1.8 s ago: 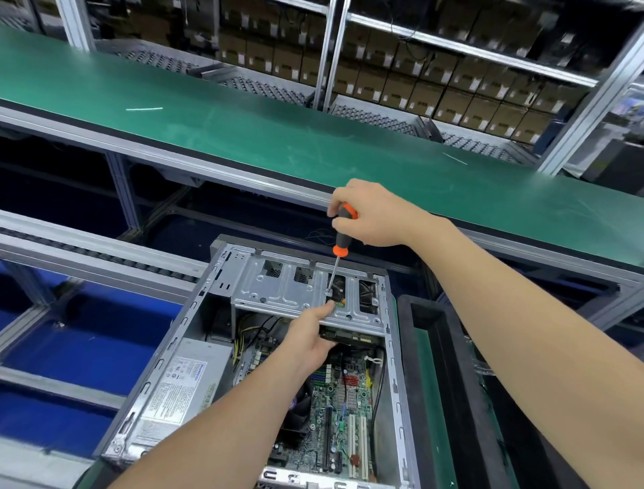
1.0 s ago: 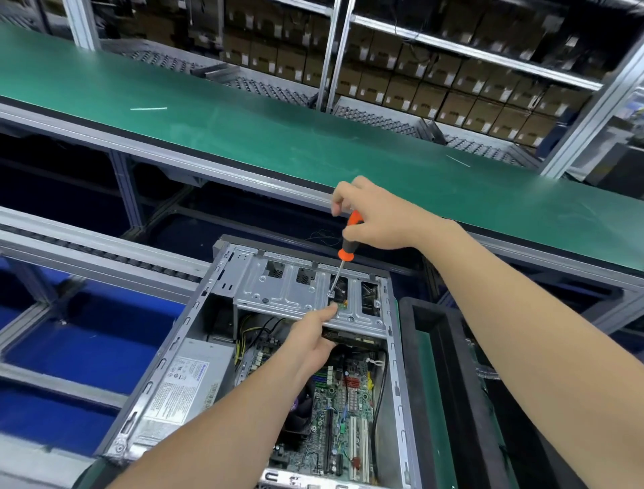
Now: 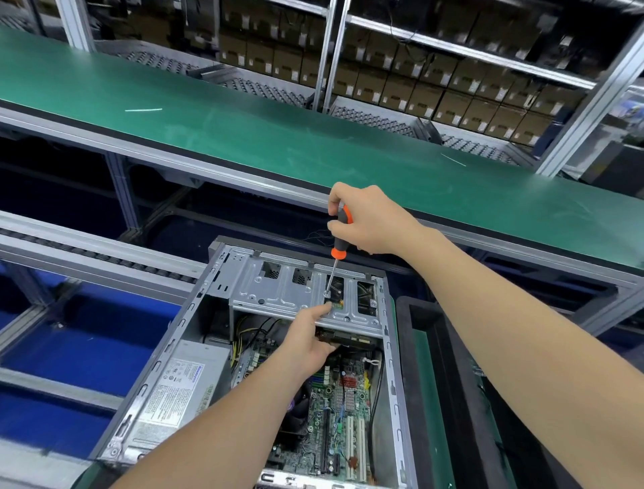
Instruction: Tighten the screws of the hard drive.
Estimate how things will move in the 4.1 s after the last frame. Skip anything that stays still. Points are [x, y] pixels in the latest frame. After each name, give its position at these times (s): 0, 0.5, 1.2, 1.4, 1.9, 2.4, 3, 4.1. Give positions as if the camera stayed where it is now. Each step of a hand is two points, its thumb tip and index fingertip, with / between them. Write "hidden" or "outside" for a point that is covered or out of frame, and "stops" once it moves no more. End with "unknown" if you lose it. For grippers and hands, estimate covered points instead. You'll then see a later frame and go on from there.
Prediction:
orange and black screwdriver: [338, 253] [381, 253] [492, 403] [469, 434] [496, 430] [490, 430] [483, 428] [513, 403]
left hand: [337, 310]/[332, 310] [338, 316]/[325, 322] [462, 453]/[478, 451] [432, 462]/[439, 460] [428, 466]/[433, 454] [439, 487]/[443, 484] outside [456, 361]/[450, 355]
right hand: [334, 221]/[336, 214] [397, 227]/[399, 232] [503, 425]/[487, 411] [474, 467]/[464, 448] [502, 454]/[491, 435] [495, 455]/[484, 435] [486, 455]/[479, 436] [533, 426]/[518, 405]

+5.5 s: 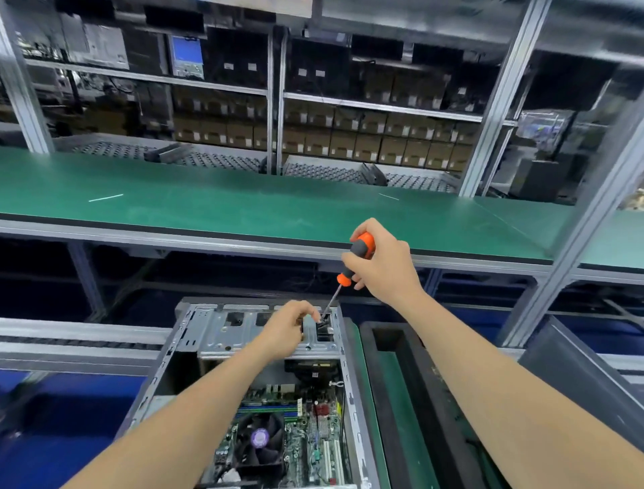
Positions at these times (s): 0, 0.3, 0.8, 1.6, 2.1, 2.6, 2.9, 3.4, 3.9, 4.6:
orange and black screwdriver: [344, 279] [344, 285] [335, 285] stops
left hand: [290, 327]/[316, 323] [297, 327]/[327, 323] [299, 328]/[329, 323] [304, 347]/[315, 349] [331, 349]/[334, 353] [330, 350]/[328, 350] stops
right hand: [348, 254]/[356, 243] [343, 264]/[350, 254] [327, 267]/[329, 255] [328, 262]/[333, 265] [318, 264]/[334, 261] [317, 262]/[332, 255] [315, 264]/[326, 255] [323, 269]/[327, 255] [327, 265]/[337, 263] [325, 272]/[330, 261]

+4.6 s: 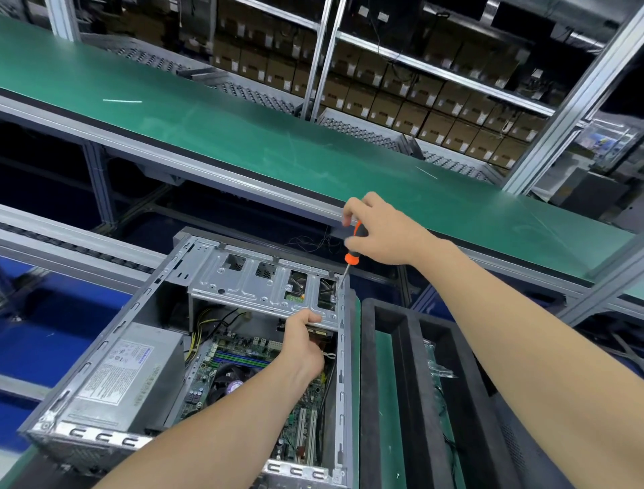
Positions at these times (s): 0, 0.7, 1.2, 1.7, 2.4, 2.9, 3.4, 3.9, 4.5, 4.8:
orange and black screwdriver: [351, 258] [354, 261] [354, 263] [383, 251] [430, 418] [413, 420] stops
left hand: [329, 325]/[325, 322] [328, 324]/[324, 321] [330, 321]/[325, 319] [339, 299]/[296, 313] [373, 434]/[386, 424] [377, 441]/[393, 441] [378, 441]/[393, 442] [402, 485]/[401, 475] outside outside
right hand: [345, 236]/[353, 225] [340, 230]/[356, 226] [356, 233]/[354, 232] [395, 254]/[407, 255] [419, 438]/[420, 426] [405, 444]/[404, 433] [402, 444]/[400, 436] [410, 438]/[407, 430] stops

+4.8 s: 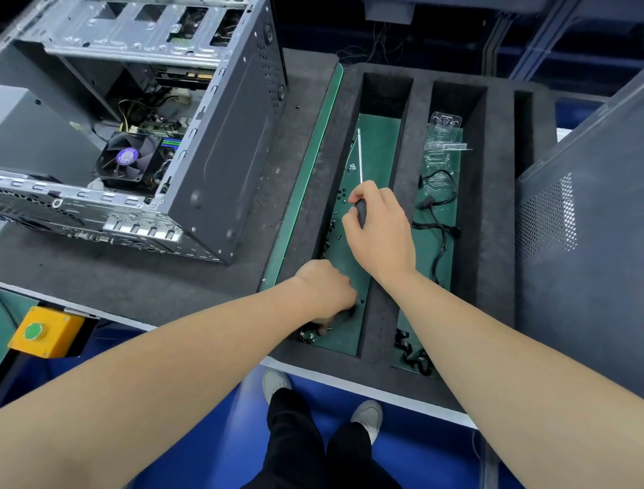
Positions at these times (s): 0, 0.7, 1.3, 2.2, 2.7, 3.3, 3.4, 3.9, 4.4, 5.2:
orange and black screwdriver: [361, 189] [364, 187] [363, 187] [364, 188] [385, 143] outside outside outside outside outside
left hand: [326, 323]/[326, 309] [346, 296]/[352, 282] [355, 303]/[354, 296] [330, 308]/[330, 311] [301, 194]/[286, 192] outside outside outside outside [109, 37]/[166, 27]
right hand: [356, 210]/[354, 202] [357, 207]/[357, 199] [357, 209]/[356, 199] [358, 208]/[356, 200] [381, 155]/[378, 145] outside outside outside outside outside

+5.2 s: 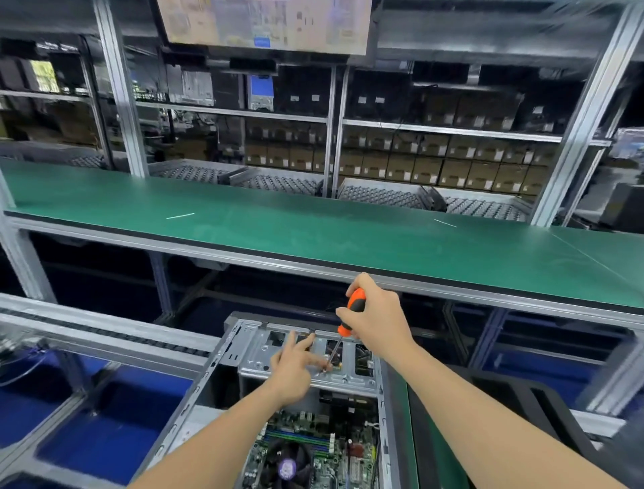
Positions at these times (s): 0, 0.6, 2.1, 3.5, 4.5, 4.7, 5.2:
orange and black screwdriver: [345, 329] [333, 332] [329, 332] [327, 338] stops
left hand: [294, 372]/[331, 366] [301, 371]/[327, 366] [323, 378]/[318, 388] [325, 378]/[320, 386] [325, 379]/[318, 384] [325, 380]/[318, 385] [316, 378]/[316, 380]
right hand: [341, 307]/[351, 296] [326, 317]/[330, 304] [315, 296]/[326, 290] [313, 307]/[317, 299] stops

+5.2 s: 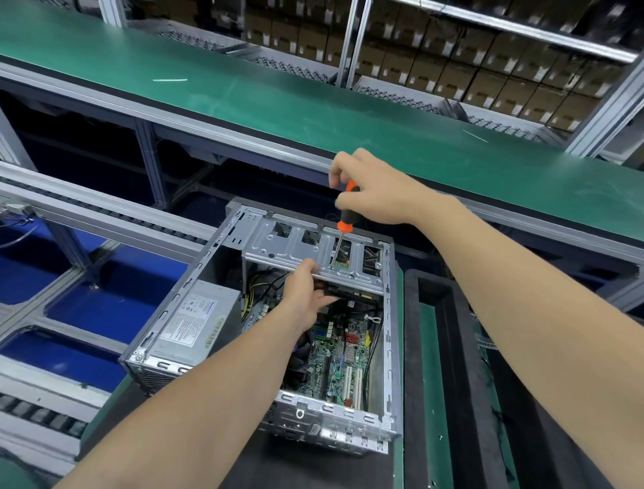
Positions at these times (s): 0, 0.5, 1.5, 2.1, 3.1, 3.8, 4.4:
orange and black screwdriver: [345, 226] [345, 225] [485, 360] [469, 371] [472, 372] [481, 344] [447, 302]
left hand: [323, 271]/[323, 273] [324, 271]/[323, 272] [465, 362]/[478, 357] [424, 380]/[425, 381] [425, 407]/[435, 409] [449, 327]/[449, 325] [380, 269]/[381, 274]
right hand: [335, 197]/[339, 186] [343, 187]/[344, 185] [474, 380]/[474, 358] [456, 388]/[453, 368] [457, 387]/[459, 364] [479, 363]/[478, 339] [459, 317]/[435, 292]

